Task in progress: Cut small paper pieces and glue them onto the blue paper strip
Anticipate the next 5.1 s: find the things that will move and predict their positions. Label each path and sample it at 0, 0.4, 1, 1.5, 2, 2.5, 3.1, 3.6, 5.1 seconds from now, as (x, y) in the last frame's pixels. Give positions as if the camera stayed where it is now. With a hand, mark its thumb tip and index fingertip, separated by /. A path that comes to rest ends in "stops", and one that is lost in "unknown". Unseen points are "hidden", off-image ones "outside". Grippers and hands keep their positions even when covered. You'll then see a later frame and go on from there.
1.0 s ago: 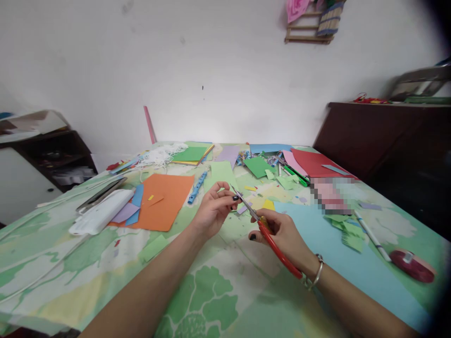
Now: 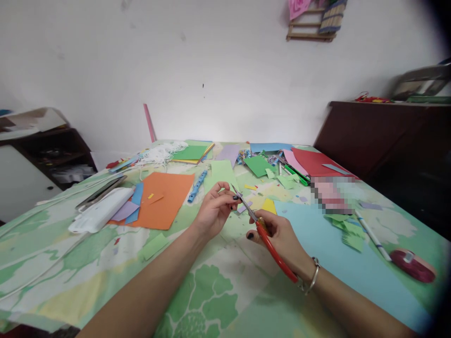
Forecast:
red and yellow scissors: (260, 225) (261, 226) (261, 224) (261, 224) (263, 223) (287, 207) (302, 213) stops
tiny pale paper cutout: (238, 195) (239, 197) (237, 197) (234, 198) (235, 200) (243, 204) (257, 213) stops
left hand: (237, 200)/(230, 189) (238, 200)/(230, 189) (236, 201)/(229, 188) (233, 203)/(227, 185) (233, 204)/(228, 187) (242, 205)/(241, 199) (256, 215)/(256, 211) (260, 220)/(260, 218) (263, 221)/(257, 211)
right hand: (247, 235)/(254, 230) (248, 236)/(253, 229) (248, 235)/(253, 229) (250, 236)/(256, 231) (252, 236)/(259, 231) (285, 210)/(286, 207) (266, 212)/(259, 211) (260, 221)/(260, 221) (257, 218)/(255, 219)

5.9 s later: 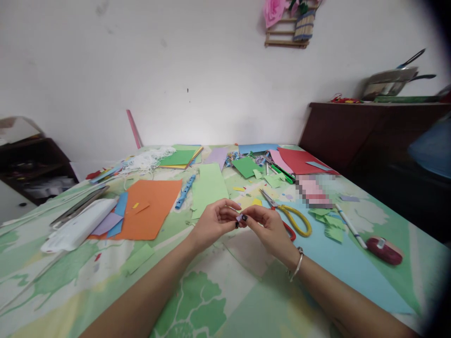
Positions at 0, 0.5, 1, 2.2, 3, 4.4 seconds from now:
purple paper strip: (231, 210) (231, 210) (231, 211) (238, 211) (237, 209) (245, 202)
tiny pale paper cutout: (240, 217) (247, 215) (249, 212) (247, 212) (248, 210) (243, 214)
left hand: (245, 224)/(241, 210) (213, 243)/(215, 243) (220, 215)/(229, 210) (228, 213)/(231, 212) (229, 211)/(231, 212) (243, 217)/(241, 215)
right hand: (244, 218)/(238, 218) (253, 218)/(249, 222) (256, 214)/(248, 214) (253, 215)/(245, 211) (253, 212)/(246, 208) (248, 214)/(242, 216)

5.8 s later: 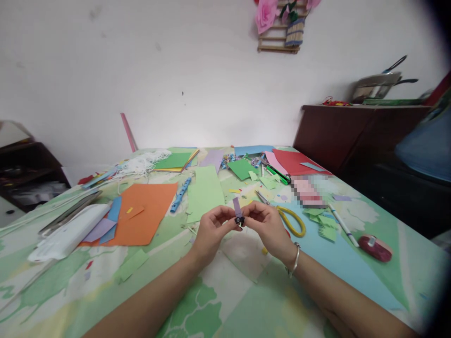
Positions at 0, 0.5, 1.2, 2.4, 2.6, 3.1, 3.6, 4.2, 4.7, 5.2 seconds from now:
red and yellow scissors: (277, 212) (277, 212) (277, 212) (263, 203) (260, 207) (250, 222) (249, 222) (249, 217) (247, 218) (245, 221)
purple paper strip: (237, 207) (236, 207) (237, 210) (224, 195) (220, 192) (223, 191) (225, 193) hidden hidden hidden
tiny pale paper cutout: (239, 223) (237, 222) (237, 224) (221, 200) (216, 197) (218, 197) (219, 199) (222, 203) stops
left hand: (240, 219)/(238, 215) (240, 217)/(237, 216) (234, 227)/(237, 221) (222, 202)/(220, 201) (218, 199)/(218, 198) (218, 199)/(217, 198) (220, 200)/(219, 199) (221, 202)/(216, 207) (225, 204)/(219, 200) (223, 205)/(215, 200)
right hand: (242, 220)/(244, 218) (239, 218)/(248, 213) (240, 222)/(247, 214) (261, 209)/(261, 195) (249, 216)/(247, 197) (242, 233)/(242, 226) (242, 235)/(240, 229) (240, 224)/(242, 220) (238, 229)/(242, 218) (239, 230)/(242, 216)

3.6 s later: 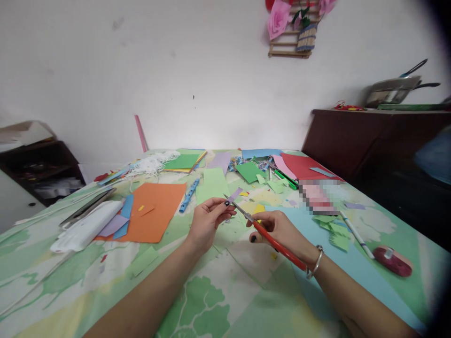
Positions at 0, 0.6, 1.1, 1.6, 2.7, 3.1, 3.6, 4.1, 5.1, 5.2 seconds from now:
tiny pale paper cutout: (229, 201) (232, 205) (234, 207) (232, 208) (225, 211) (228, 206) stops
left hand: (230, 203)/(228, 202) (231, 204)/(225, 209) (235, 207)/(229, 202) (233, 207)/(224, 202) (227, 214)/(222, 193) (228, 206)/(226, 203) (229, 205)/(227, 203) (232, 206)/(230, 204) (234, 208)/(233, 207) (233, 208)/(233, 206)
right hand: (251, 238)/(249, 233) (250, 228)/(250, 224) (248, 232)/(251, 222) (248, 233)/(251, 220) (247, 240)/(250, 223) (250, 226)/(255, 217) (249, 229)/(253, 220) (246, 233)/(250, 221) stops

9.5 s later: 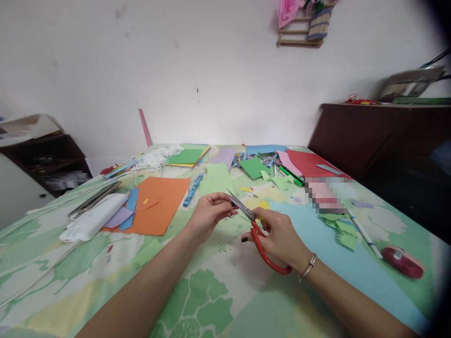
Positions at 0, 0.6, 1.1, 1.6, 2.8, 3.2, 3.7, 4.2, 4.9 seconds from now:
left hand: (236, 205)/(235, 202) (236, 204)/(234, 199) (234, 205)/(228, 194) (232, 203)/(226, 191) (234, 204)/(225, 195) (234, 205)/(225, 194) (233, 205)/(224, 194) (231, 207)/(223, 192) (238, 201)/(239, 202)
right hand: (246, 232)/(251, 221) (246, 233)/(252, 222) (246, 232)/(252, 222) (246, 232)/(252, 224) (248, 233)/(252, 224) (248, 233)/(253, 222) (246, 234)/(253, 224) (245, 236)/(252, 224) (246, 234)/(256, 230)

